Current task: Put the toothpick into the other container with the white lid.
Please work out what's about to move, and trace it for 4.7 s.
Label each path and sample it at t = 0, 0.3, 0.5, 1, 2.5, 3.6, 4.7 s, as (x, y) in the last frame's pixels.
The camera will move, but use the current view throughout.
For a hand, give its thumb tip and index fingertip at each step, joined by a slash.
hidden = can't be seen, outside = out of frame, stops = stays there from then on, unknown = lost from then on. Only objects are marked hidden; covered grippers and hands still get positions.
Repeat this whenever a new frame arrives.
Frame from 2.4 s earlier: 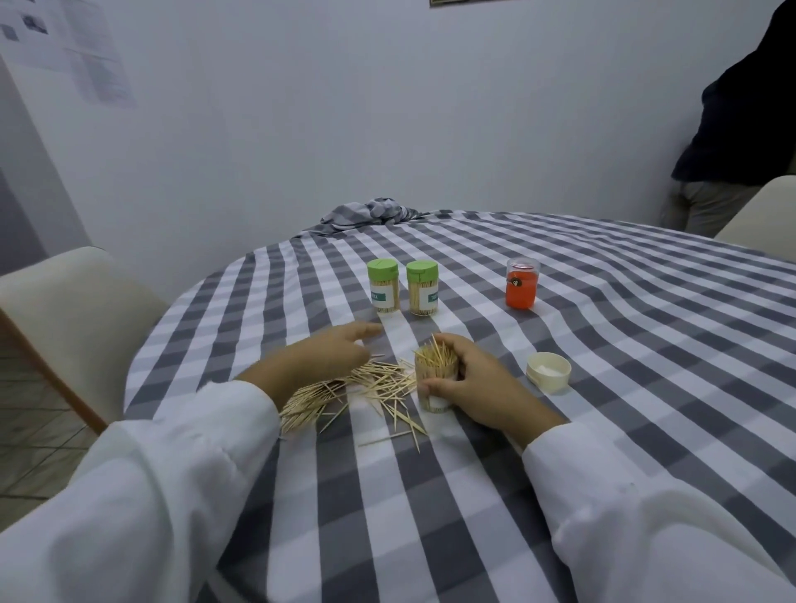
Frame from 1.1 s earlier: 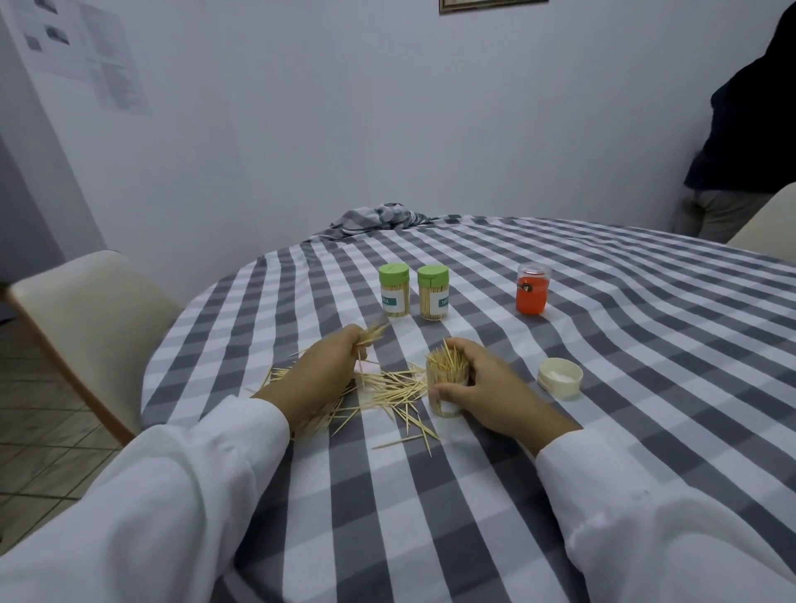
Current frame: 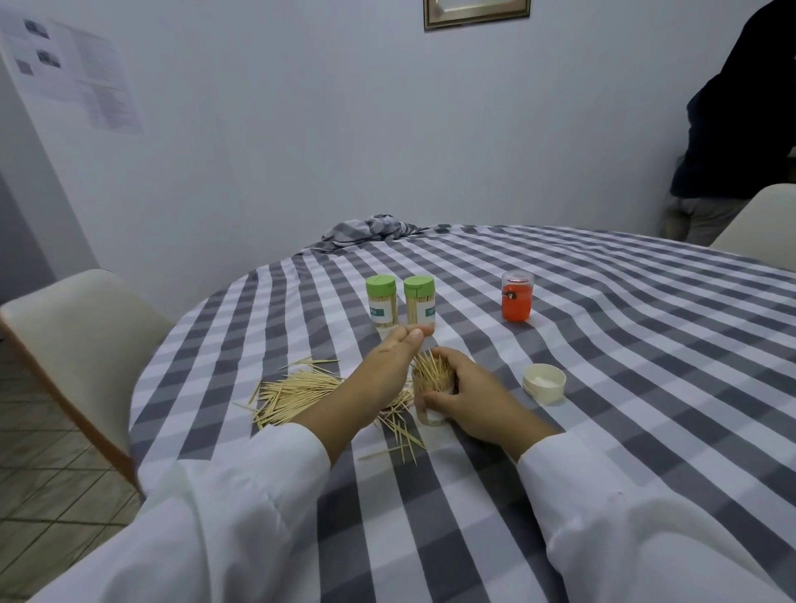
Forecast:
clear toothpick container: (433, 395) (433, 395) (433, 395) (455, 387) (450, 388) (442, 390) (440, 400)
small bunch of toothpicks: hidden hidden hidden hidden (373, 371) (422, 339) hidden
left hand: (416, 326)/(435, 321) (428, 328)/(424, 307) (400, 352)/(408, 327) (391, 393)/(401, 374) (362, 378)/(371, 378) (423, 333)/(438, 326) (438, 393)/(446, 368)
right hand: (414, 392)/(426, 342) (415, 392)/(423, 344) (415, 394)/(425, 343) (436, 385)/(448, 338) (431, 387)/(446, 338) (422, 385)/(430, 341) (422, 348)/(422, 321)

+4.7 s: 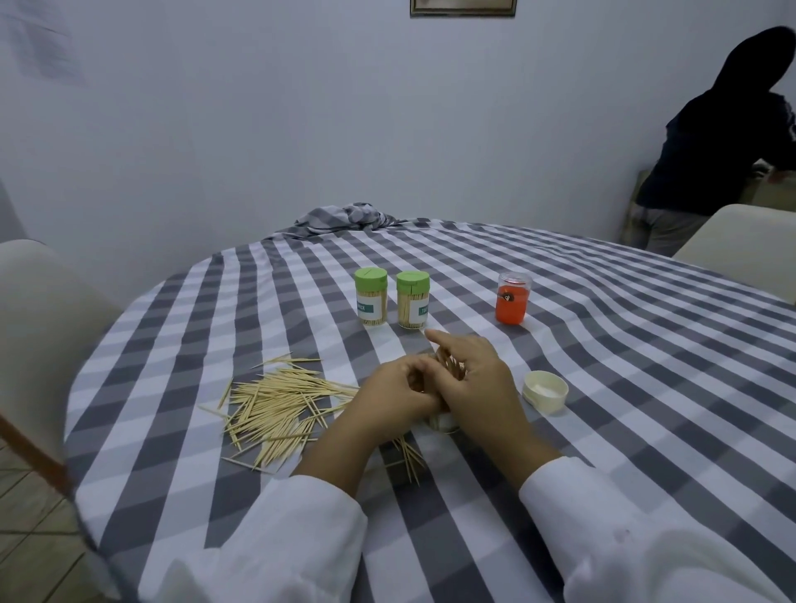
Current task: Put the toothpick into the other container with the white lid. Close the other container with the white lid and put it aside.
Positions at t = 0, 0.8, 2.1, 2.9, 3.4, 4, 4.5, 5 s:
clear toothpick container: (443, 410) (445, 401) (449, 399) (450, 403) (449, 405) (450, 401) (450, 404) (457, 400)
white lid: (545, 392) (545, 392) (529, 390) (451, 362) (451, 365) (449, 365) (450, 362) (457, 358)
left hand: (439, 402)/(448, 375) (461, 403)/(443, 355) (468, 393)/(446, 344) (464, 396)/(440, 331) (464, 403)/(443, 334) (466, 402)/(444, 335) (462, 402)/(441, 333) (466, 391)/(447, 329)
right hand: (425, 353)/(425, 322) (458, 335)/(443, 341) (524, 384)/(516, 360) (443, 373)/(448, 352) (436, 373)/(453, 332) (446, 357)/(454, 327) (431, 365)/(458, 338) (440, 362)/(459, 325)

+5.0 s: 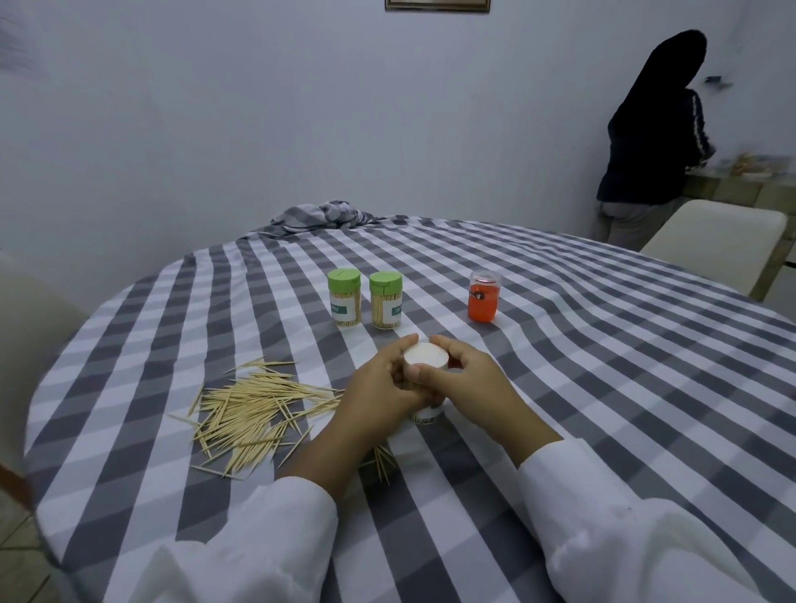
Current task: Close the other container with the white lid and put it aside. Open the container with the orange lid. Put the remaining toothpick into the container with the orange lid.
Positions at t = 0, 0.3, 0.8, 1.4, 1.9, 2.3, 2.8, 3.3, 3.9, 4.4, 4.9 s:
clear toothpick container: (427, 399) (433, 333) (429, 302) (427, 307) stops
white lid: (425, 358) (431, 302) (428, 283) stops
orange container: (483, 303) (483, 303) (484, 296) (472, 321) (431, 388) (427, 412) (427, 414) (437, 418) (433, 414) (423, 413) (383, 402)
clear lid with dark logo: (484, 282) (484, 282) (484, 281) (476, 297) (437, 365) (439, 372) (492, 386) (496, 391) (501, 397) stops
pile of loose toothpicks: (252, 412) (252, 412) (252, 412) (252, 412) (252, 412) (252, 412) (252, 412) (252, 412) (252, 412) (252, 412) (269, 419)
left hand: (435, 390)/(417, 329) (450, 325)/(417, 282) (442, 294)/(408, 262) (439, 313)/(405, 274) (450, 406)/(417, 334) (450, 413)/(418, 348) (444, 430)/(424, 369) (396, 394)/(391, 345) (393, 394)/(396, 393) (382, 452)/(382, 410) (307, 410)/(315, 375)
right hand: (409, 363)/(429, 325) (456, 300)/(470, 291) (460, 295)/(496, 274) (461, 311)/(487, 287) (414, 383)/(437, 344) (416, 378)/(444, 344) (471, 389)/(497, 350) (443, 368)/(459, 326) (411, 420)/(429, 370) (400, 418)/(419, 371) (358, 402)/(383, 360)

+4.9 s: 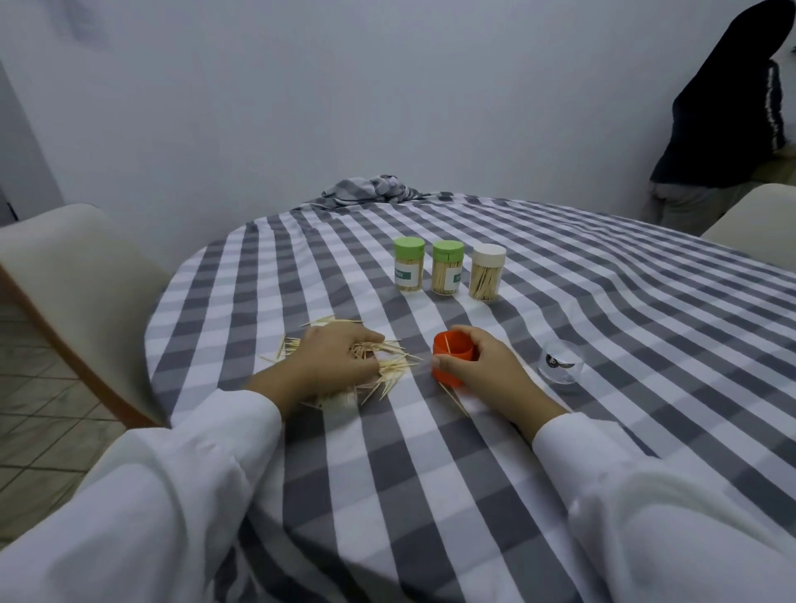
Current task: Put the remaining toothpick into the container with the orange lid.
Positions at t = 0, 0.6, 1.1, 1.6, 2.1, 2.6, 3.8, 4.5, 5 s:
orange container: (451, 358) (455, 362) (456, 362) (464, 360) (467, 357) (476, 355) (468, 360) stops
pile of loose toothpicks: (354, 363) (362, 362) (377, 359) (412, 358) (412, 358) (412, 358) (323, 348) stops
small bunch of toothpicks: hidden hidden hidden (384, 305) (437, 299) (465, 345) stops
small bunch of toothpicks: hidden hidden hidden hidden hidden hidden hidden (406, 343) (429, 301)
left hand: (384, 359)/(387, 331) (350, 356)/(371, 326) (350, 342)/(365, 340) (378, 312)/(390, 315) (438, 285)/(448, 280) (448, 307)/(453, 303) (397, 359)/(408, 334) (395, 345)/(405, 346) (427, 286)/(441, 284)
right hand: (432, 355)/(451, 320) (435, 363)/(452, 323) (435, 362)/(453, 324) (445, 359)/(463, 320) (449, 356)/(468, 320) (460, 355)/(477, 320) (449, 359)/(466, 321) stops

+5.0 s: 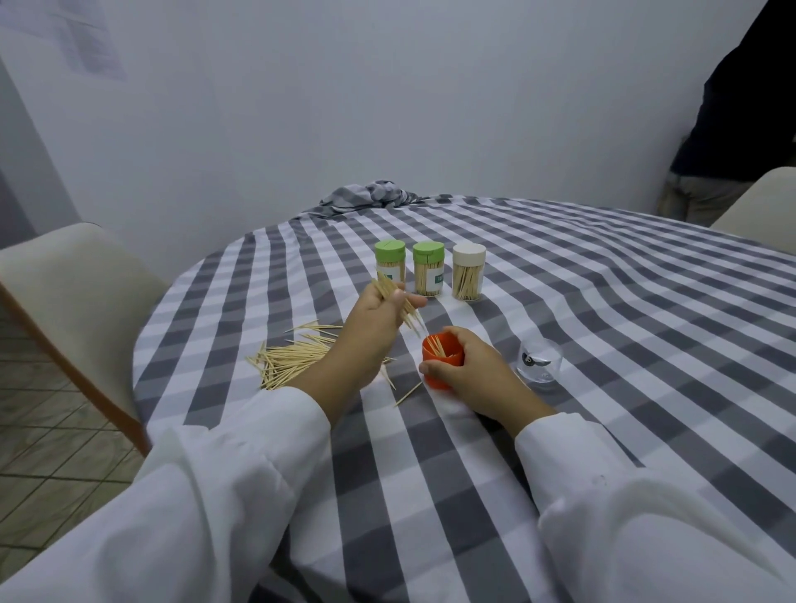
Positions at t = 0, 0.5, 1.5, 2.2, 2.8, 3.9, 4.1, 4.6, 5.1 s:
orange container: (442, 361) (441, 362) (422, 366) (421, 366) (425, 365) (439, 362) (432, 364) (419, 369) (421, 369)
pile of loose toothpicks: (296, 358) (296, 358) (342, 361) (285, 357) (285, 357) (285, 357) (271, 357) (282, 350) (277, 352)
small bunch of toothpicks: hidden hidden hidden (358, 349) (381, 299) hidden hidden hidden hidden
left hand: (396, 288)/(410, 284) (398, 326)/(405, 309) (345, 376)/(359, 335) (336, 352)/(356, 334) (380, 285)/(395, 284) (396, 374)/(390, 370) (368, 361)/(360, 361) (352, 365)/(362, 336) (360, 356)/(372, 347)
right hand: (419, 360)/(440, 321) (420, 361)/(438, 323) (400, 367)/(419, 325) (398, 370)/(419, 326) (403, 366)/(422, 326) (414, 362)/(436, 324) (407, 364)/(427, 325) (392, 372)/(414, 330) (394, 372)/(418, 329)

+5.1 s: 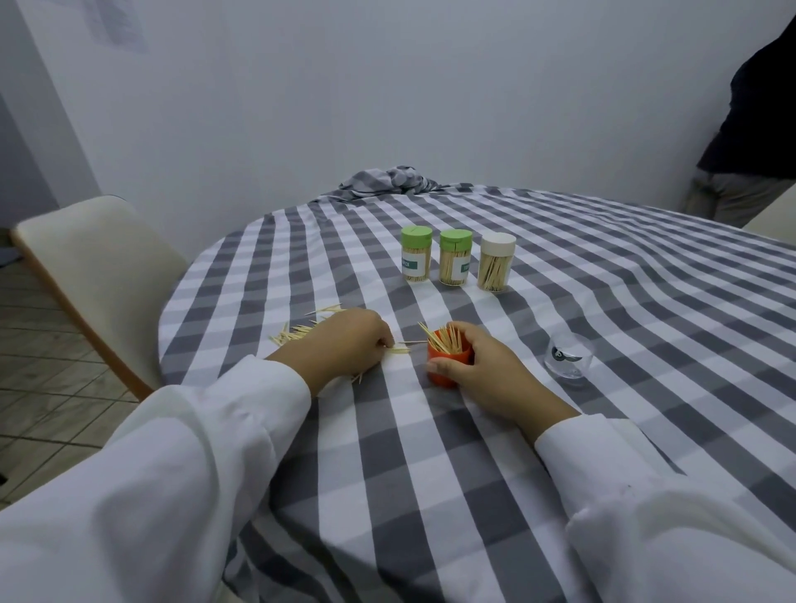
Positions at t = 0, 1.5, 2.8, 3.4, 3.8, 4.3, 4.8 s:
orange container: (448, 358) (411, 357) (412, 356) (424, 353) (424, 354) (425, 353) (447, 348)
pile of loose toothpicks: (302, 333) (318, 350) (298, 341) stops
small bunch of toothpicks: hidden hidden hidden (356, 278) (393, 289) (419, 330) hidden
left hand: (384, 341)/(395, 334) (326, 359)/(288, 361) (345, 343)/(361, 338) (360, 280)/(370, 276) (382, 272)/(391, 261) (404, 282)/(411, 299) (408, 341)/(392, 324)
right hand: (422, 359)/(445, 317) (387, 355)/(411, 315) (388, 356)/(410, 316) (402, 349)/(424, 313) (402, 346)/(421, 316) (402, 347)/(420, 314) (424, 341)/(443, 311)

